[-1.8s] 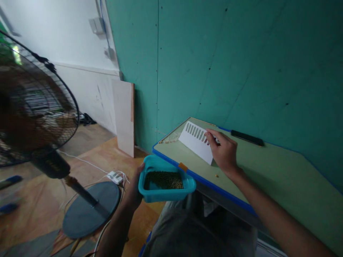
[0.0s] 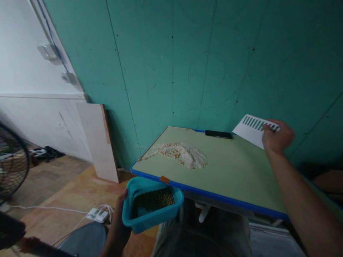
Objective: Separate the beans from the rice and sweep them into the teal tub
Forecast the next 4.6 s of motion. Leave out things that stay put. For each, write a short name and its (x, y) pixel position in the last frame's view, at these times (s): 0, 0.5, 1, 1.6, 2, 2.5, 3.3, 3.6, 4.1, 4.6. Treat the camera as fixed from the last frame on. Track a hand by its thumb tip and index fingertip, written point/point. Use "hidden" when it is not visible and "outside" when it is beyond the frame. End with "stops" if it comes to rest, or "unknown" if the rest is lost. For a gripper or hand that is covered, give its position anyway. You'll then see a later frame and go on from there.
teal plastic tub: (152, 204) (152, 203) (153, 203) (151, 201) (150, 201) (154, 202) (156, 203) (156, 202) (159, 203) (160, 203)
white slotted plastic scraper: (254, 131) (248, 136) (242, 134) (209, 122) (206, 123) (203, 125) (202, 122) (201, 126) (203, 126) (209, 127)
left hand: (130, 188)/(138, 187) (131, 189)/(138, 188) (132, 189)/(138, 187) (126, 189)/(138, 187) (126, 188)/(137, 183) (131, 188)/(141, 184) (134, 189)/(144, 184) (134, 190)/(141, 185) (135, 191)/(139, 185) (135, 194)/(139, 190)
right hand: (265, 127)/(269, 120) (258, 132)/(258, 126) (250, 130)/(252, 125) (211, 114)/(210, 111) (205, 116)/(205, 114) (202, 117)/(202, 119) (201, 115)/(200, 115) (203, 118)/(202, 117) (207, 119)/(208, 117) (211, 119)/(210, 119)

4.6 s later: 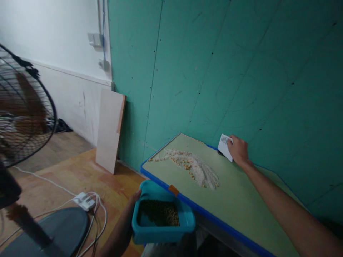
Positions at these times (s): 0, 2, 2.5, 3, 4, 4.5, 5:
white slotted plastic scraper: (225, 146) (199, 136) (195, 139) (193, 145) (194, 151) (200, 154) (207, 156)
left hand: (139, 196)/(143, 192) (138, 191)/(142, 189) (141, 190)/(148, 189) (146, 190)/(154, 190) (144, 192)/(148, 194) (151, 197)/(152, 199) (147, 193)/(153, 196)
right hand: (230, 139)/(228, 138) (204, 132)/(204, 134) (200, 137)/(199, 138) (200, 145)/(198, 144) (201, 145)/(198, 147) (205, 143)/(204, 146) (212, 144)/(210, 145)

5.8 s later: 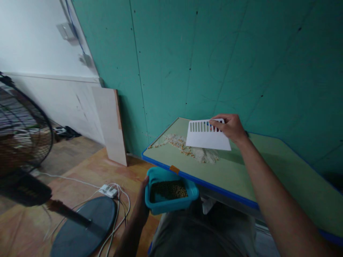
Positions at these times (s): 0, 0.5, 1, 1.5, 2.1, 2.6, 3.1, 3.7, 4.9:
white slotted plastic scraper: (207, 134) (205, 138) (200, 138) (189, 137) (184, 138) (181, 140) (179, 141) (178, 142) (175, 146)
left hand: (149, 177)/(158, 177) (149, 176)/(158, 176) (150, 176)/(158, 177) (150, 176)/(156, 176) (150, 176)/(157, 176) (147, 175)/(153, 176) (146, 176)/(150, 176) (146, 176)/(151, 177) (143, 174)/(150, 173)
right hand: (209, 122)/(209, 123) (206, 124)/(206, 127) (201, 125)/(201, 128) (194, 125)/(193, 127) (191, 127)/(191, 130) (188, 129)/(187, 131) (187, 129)/(187, 132) (185, 131)/(185, 133) (181, 134)/(182, 135)

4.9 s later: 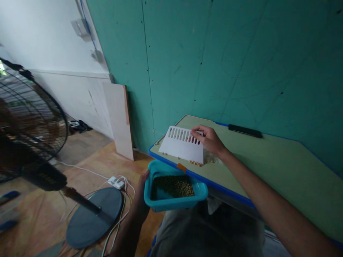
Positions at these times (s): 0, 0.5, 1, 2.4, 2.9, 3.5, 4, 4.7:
teal plastic tub: (174, 187) (174, 187) (181, 191) (189, 195) (188, 194) (190, 195) stops
white slotted plastic scraper: (183, 144) (180, 146) (180, 148) (202, 146) (198, 149) (200, 143) (209, 143) (207, 145)
left hand: (150, 170)/(157, 170) (150, 169)/(159, 169) (157, 171)/(165, 176) (164, 174)/(173, 175) stops
right hand: (190, 132)/(190, 134) (187, 134)/(187, 136) (187, 134)/(187, 137) (212, 134)/(213, 136) (208, 137)/(208, 139) (215, 131)/(214, 132) (220, 129)/(219, 133) (217, 131)/(216, 134)

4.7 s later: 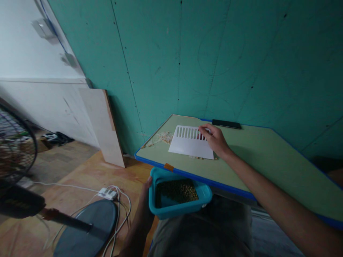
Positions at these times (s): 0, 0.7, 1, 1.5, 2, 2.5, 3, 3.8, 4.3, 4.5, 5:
white slotted plastic scraper: (191, 142) (198, 137) (196, 139) (196, 139) (194, 141) (193, 140) (212, 150) (252, 173) (247, 174) (243, 174) (221, 172)
left hand: (154, 176)/(163, 175) (154, 175)/(161, 179) (154, 175)/(160, 177) (153, 175)/(161, 177) (154, 174)/(160, 179) (153, 175)/(162, 177) (152, 176)/(163, 173) (153, 176)/(163, 174) (156, 177)/(169, 175) stops
right hand: (198, 127)/(198, 131) (207, 123)/(206, 127) (204, 125)/(203, 128) (205, 125)/(204, 127) (204, 127)/(203, 131) (207, 124)/(205, 128) unknown

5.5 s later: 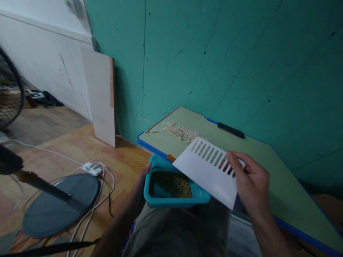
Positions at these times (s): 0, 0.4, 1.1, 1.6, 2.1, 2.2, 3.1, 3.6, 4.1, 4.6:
teal plastic tub: (174, 184) (162, 177) (164, 179) (162, 177) stops
white slotted plastic scraper: (208, 170) (187, 107) (185, 118) (184, 121) (184, 123) (184, 124) (181, 126) (178, 128) (176, 130) (173, 133)
left hand: (151, 163)/(161, 163) (140, 158)/(150, 157) (142, 159)/(152, 160) (139, 158)/(150, 159) stops
right hand: (228, 153)/(226, 154) (198, 102)/(197, 103) (195, 114)/(194, 116) (193, 114)/(191, 116) (193, 114)/(191, 115) (193, 115)/(191, 115) (190, 115)/(189, 116) (187, 117)/(187, 118) (185, 118)/(184, 120) (182, 122)/(182, 124)

